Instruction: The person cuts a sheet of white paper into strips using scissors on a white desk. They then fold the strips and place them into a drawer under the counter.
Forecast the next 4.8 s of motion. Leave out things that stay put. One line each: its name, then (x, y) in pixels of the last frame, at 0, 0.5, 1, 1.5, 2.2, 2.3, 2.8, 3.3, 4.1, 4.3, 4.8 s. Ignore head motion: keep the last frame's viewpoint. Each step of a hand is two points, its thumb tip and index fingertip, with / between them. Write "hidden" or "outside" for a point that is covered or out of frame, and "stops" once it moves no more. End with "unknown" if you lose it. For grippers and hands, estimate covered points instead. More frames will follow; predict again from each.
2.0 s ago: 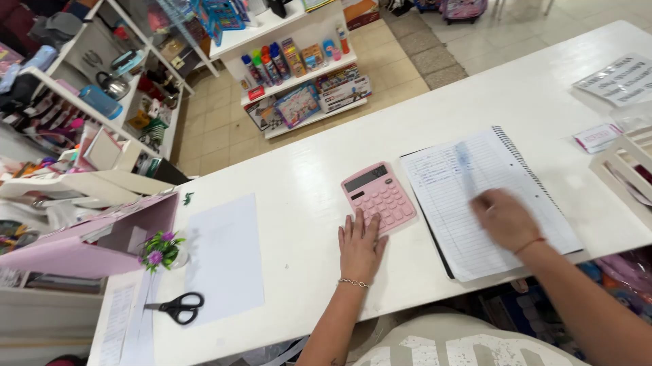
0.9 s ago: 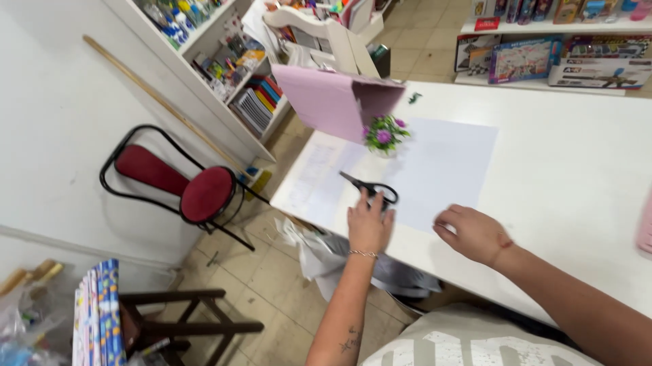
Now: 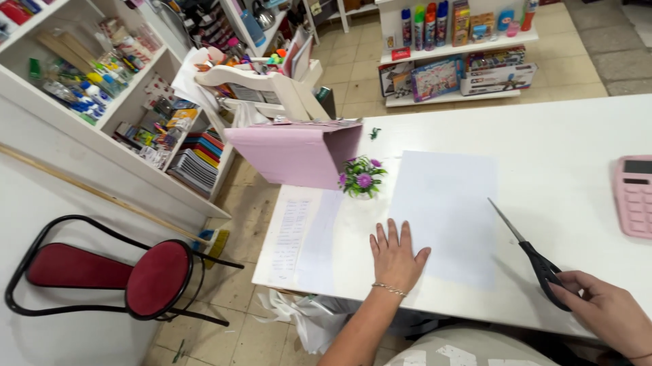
black-handled scissors: (533, 256) (586, 235) (593, 191) outside (618, 273) (611, 267) (606, 268) (607, 272) (581, 251) (577, 249) (553, 219)
white paper sheet: (443, 216) (450, 222) (471, 214) (504, 212) (471, 185) (474, 188) (479, 193) (504, 216) (500, 231) (492, 232) (484, 239)
left hand: (428, 249)/(404, 223) (407, 249)/(392, 240) (386, 233)/(360, 212) (440, 257)/(425, 238) (410, 236)/(409, 231) (414, 239)/(413, 233) (414, 242)/(417, 241) (422, 248)/(420, 264) (424, 263)/(417, 280) (425, 266)/(421, 281) (422, 269)/(423, 271)
right hand: (553, 289)/(555, 286) (561, 264)/(573, 277) (545, 219)/(566, 218) (593, 247)/(612, 256) (603, 297)/(621, 318) (596, 288)/(602, 305) (589, 293)/(615, 319) (581, 286)/(598, 310) (596, 289)/(559, 266) (585, 282)/(557, 267) (555, 247)/(535, 242)

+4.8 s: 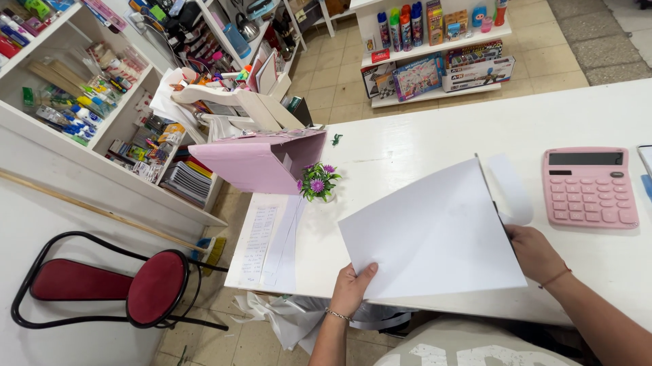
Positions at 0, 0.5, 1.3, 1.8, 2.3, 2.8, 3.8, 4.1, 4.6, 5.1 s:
black-handled scissors: (497, 211) (515, 259) (504, 252) (501, 248) (493, 231) (480, 207) (487, 251) (483, 247) (482, 239) (478, 220)
white paper sheet: (430, 234) (392, 191) (413, 206) (418, 216) (430, 230) (418, 231) (400, 206) (405, 214) (423, 229) (428, 239)
left hand: (375, 265)/(379, 267) (355, 241)/(358, 237) (370, 249)/(366, 270) (375, 255)/(369, 275) (381, 264)/(383, 274) (377, 263)/(382, 263) (368, 247)/(366, 268) (374, 252)/(372, 270) (384, 261)/(372, 282) (390, 270)/(395, 270)
right hand: (502, 238)/(486, 234) (507, 277)/(532, 303) (492, 271)/(520, 295) (488, 267)/(509, 292) (504, 263)/(487, 263) (486, 234)/(477, 243) (479, 273)/(508, 291) (473, 267)/(501, 290) (489, 263)/(477, 263) (487, 248)/(477, 255)

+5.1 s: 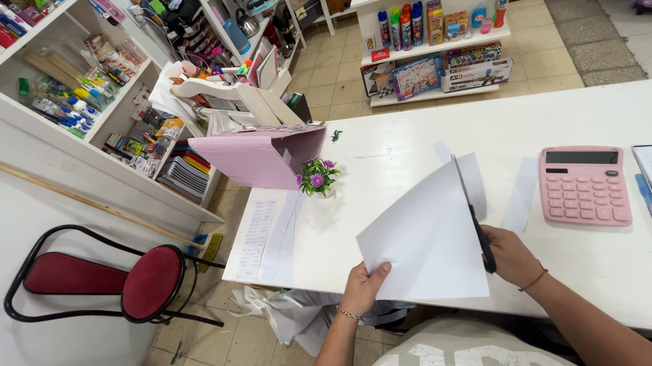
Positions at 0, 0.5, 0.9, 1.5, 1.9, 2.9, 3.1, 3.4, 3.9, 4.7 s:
black-handled scissors: (475, 218) (476, 237) (465, 248) (464, 243) (461, 236) (444, 215) (444, 211) (468, 244) (457, 258) (454, 242)
white paper sheet: (426, 236) (370, 200) (391, 197) (400, 213) (410, 226) (394, 225) (398, 228) (358, 198) (386, 195) (409, 222)
left hand: (387, 265)/(392, 266) (351, 241)/(352, 238) (368, 237)/(364, 260) (380, 248)/(372, 270) (390, 260)/(386, 275) (379, 254)/(385, 258) (379, 255)/(385, 259) (352, 232)/(349, 260) (371, 231)/(369, 254) (394, 253)/(386, 275)
right hand: (483, 245)/(473, 252) (478, 258)/(476, 276) (459, 268)/(489, 284) (456, 263)/(464, 278) (461, 260)/(468, 273) (445, 237)/(452, 248) (445, 233)/(454, 246) (469, 265)/(468, 284) (450, 280)/(480, 293) (457, 265)/(449, 268)

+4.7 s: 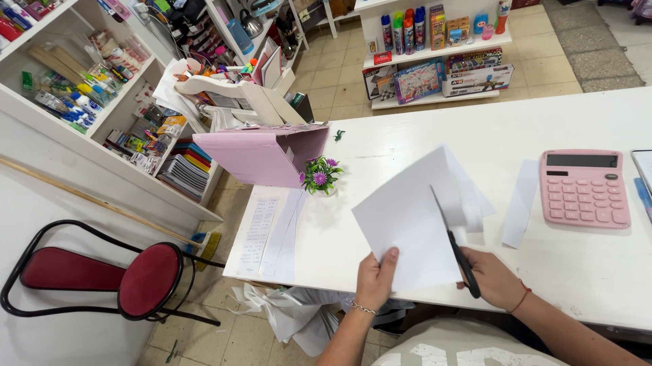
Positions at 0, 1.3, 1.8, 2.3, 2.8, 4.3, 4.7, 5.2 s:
black-handled scissors: (454, 242) (457, 271) (449, 259) (446, 248) (445, 237) (443, 257) (443, 249) (446, 240)
white paper sheet: (411, 221) (361, 197) (388, 194) (400, 206) (407, 222) (382, 191) (398, 198) (413, 211)
left hand: (396, 251)/(388, 273) (360, 225)/(363, 251) (380, 224)/(381, 245) (396, 236)/(386, 259) (407, 251)/(404, 269) (385, 217)/(386, 231) (404, 226)/(406, 233) (419, 242)/(422, 249)
right hand: (458, 265)/(450, 268) (454, 289)/(475, 304) (442, 280)/(474, 293) (438, 267)/(463, 289) (438, 255)/(450, 274) (437, 280)/(464, 293) (434, 268)/(455, 284) (445, 262)/(456, 274)

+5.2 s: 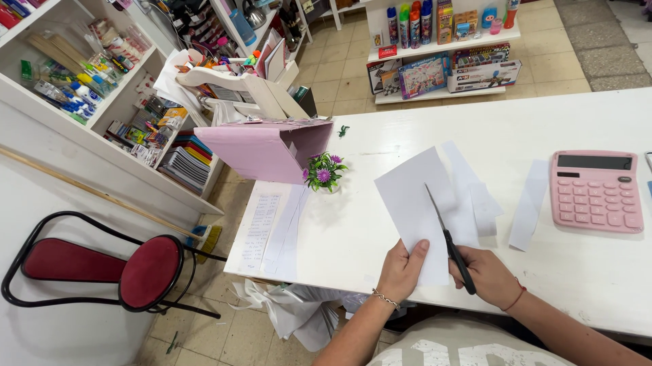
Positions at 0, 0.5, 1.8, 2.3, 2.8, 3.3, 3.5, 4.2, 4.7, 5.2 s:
black-handled scissors: (450, 241) (454, 242) (464, 276) (448, 267) (441, 261) (443, 254) (447, 259) (438, 246) (406, 237) (335, 236)
white paper sheet: (418, 211) (423, 227) (372, 197) (388, 197) (397, 205) (413, 214) (416, 220) (421, 240) (373, 254) (322, 267)
left hand: (424, 243)/(426, 250) (408, 223)/(400, 244) (368, 214)/(369, 231) (382, 213)/(382, 231) (393, 220)/(387, 240) (413, 233)/(404, 251) (402, 224)/(401, 234) (409, 231)/(410, 241) (357, 243)/(361, 246) (306, 256)/(305, 262)
right hand: (449, 264)/(461, 276) (448, 267)/(457, 277) (461, 295)/(477, 308) (443, 289)/(472, 302) (434, 282)/(460, 295) (445, 277)/(453, 288) (467, 285)/(465, 296) (435, 268)/(445, 281) (399, 267)/(406, 270) (342, 253)/(350, 247)

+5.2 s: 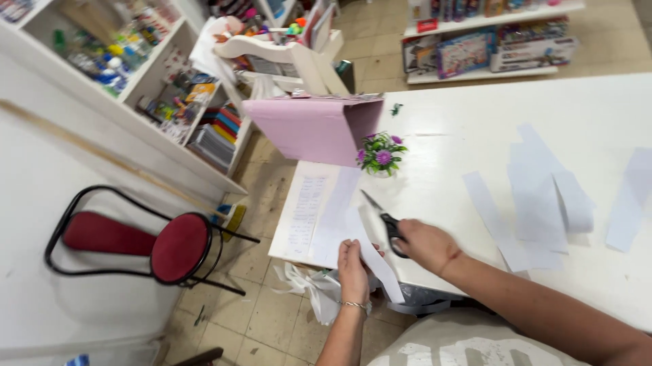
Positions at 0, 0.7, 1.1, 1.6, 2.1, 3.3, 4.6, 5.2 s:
white paper sheet: (373, 254) (491, 230) hidden hidden hidden hidden hidden hidden
bunch of white paper strips: (536, 203) (536, 205) (517, 208) (514, 205) (525, 205) (524, 206) (541, 225) (548, 212)
left hand: (356, 242)/(355, 248) (488, 206)/(482, 203) (495, 229)/(464, 202) (521, 224)/(505, 203) (501, 185)/(491, 183) (537, 193)/(525, 187) (566, 197)/(538, 178) (506, 201)/(514, 199)
right hand: (396, 241)/(403, 235) (573, 214)/(580, 189) (537, 211)/(550, 184) (571, 252)/(593, 216) (541, 232)/(529, 213) (529, 238)/(547, 200) (544, 218)/(549, 191) (595, 230)/(587, 211)

